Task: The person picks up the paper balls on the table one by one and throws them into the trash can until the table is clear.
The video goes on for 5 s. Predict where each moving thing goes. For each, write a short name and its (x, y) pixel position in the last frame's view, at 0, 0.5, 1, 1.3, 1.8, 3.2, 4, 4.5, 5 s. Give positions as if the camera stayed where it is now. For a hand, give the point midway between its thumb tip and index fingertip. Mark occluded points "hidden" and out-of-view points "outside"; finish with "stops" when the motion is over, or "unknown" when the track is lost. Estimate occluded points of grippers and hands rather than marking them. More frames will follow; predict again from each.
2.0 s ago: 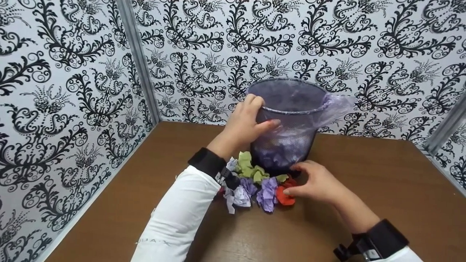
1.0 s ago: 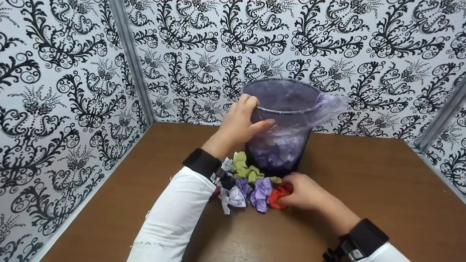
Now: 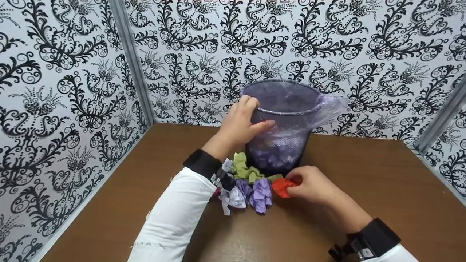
red paper ball: (283, 187) (292, 170) (306, 160) (318, 150) (341, 95) (291, 77) hidden hidden hidden
right hand: (288, 188) (296, 173) (311, 163) (321, 152) (340, 101) (301, 82) (277, 85) (276, 148) (260, 191)

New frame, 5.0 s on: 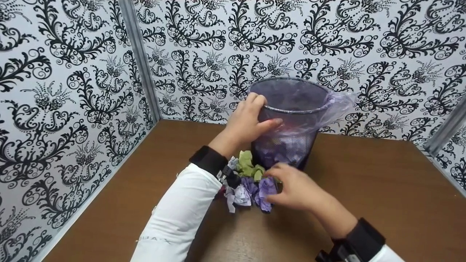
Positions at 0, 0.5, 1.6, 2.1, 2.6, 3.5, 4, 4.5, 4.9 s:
light purple paper ball: (266, 194) (266, 199) (270, 203) (279, 192) (303, 158) (321, 51) (299, 46) (283, 80) hidden
right hand: (266, 190) (266, 201) (269, 205) (276, 193) (300, 163) (317, 54) (298, 48) (284, 84) (279, 98)

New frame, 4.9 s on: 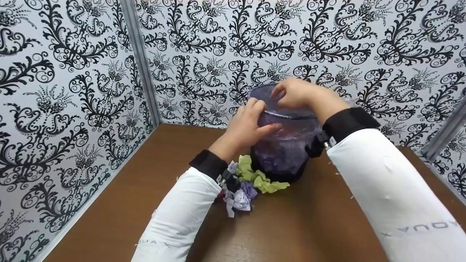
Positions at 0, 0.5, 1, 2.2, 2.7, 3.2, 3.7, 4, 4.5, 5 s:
yellow-green paper ball: (269, 184) (269, 184) (269, 184) (262, 186) (267, 193) (269, 197) (285, 201) (301, 194) (321, 135) (318, 93)
right hand: (278, 103) (275, 100) (277, 147) (267, 191) (275, 198) (275, 201) (292, 204) (308, 199) (328, 144) (322, 96)

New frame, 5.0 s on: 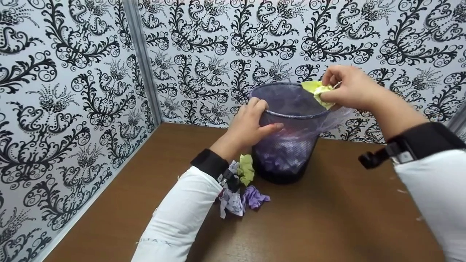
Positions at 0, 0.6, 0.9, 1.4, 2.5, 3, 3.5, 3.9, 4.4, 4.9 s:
yellow-green paper ball: (320, 92) (312, 93) (310, 95) (291, 114) stops
left hand: (275, 122) (275, 122) (276, 122) (276, 122) (276, 122) (276, 122) (276, 121) (263, 106) (217, 132) (199, 179)
right hand: (324, 95) (316, 98) (312, 100) (309, 97) (310, 119) (315, 123) stops

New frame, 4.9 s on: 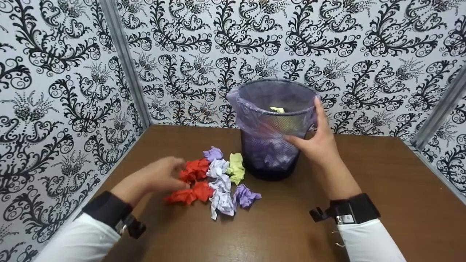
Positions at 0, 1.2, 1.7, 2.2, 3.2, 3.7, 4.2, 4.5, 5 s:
red paper ball: (181, 196) (185, 190) (202, 157) (227, 106) (268, 78) (272, 90) hidden hidden hidden
left hand: (188, 181) (188, 192) (206, 162) (231, 110) (273, 81) (277, 93) (264, 88) (237, 96) (214, 139)

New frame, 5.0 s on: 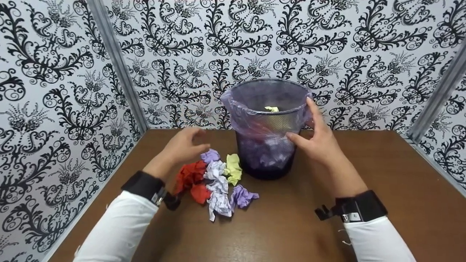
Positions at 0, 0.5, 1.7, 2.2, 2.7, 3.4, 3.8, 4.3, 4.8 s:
red paper ball: (183, 180) (183, 180) (184, 166) (199, 129) (219, 88) (252, 74) (262, 85) hidden hidden
left hand: (209, 141) (195, 167) (187, 170) (204, 138) (227, 97) (258, 82) (266, 93) (269, 92) (223, 97)

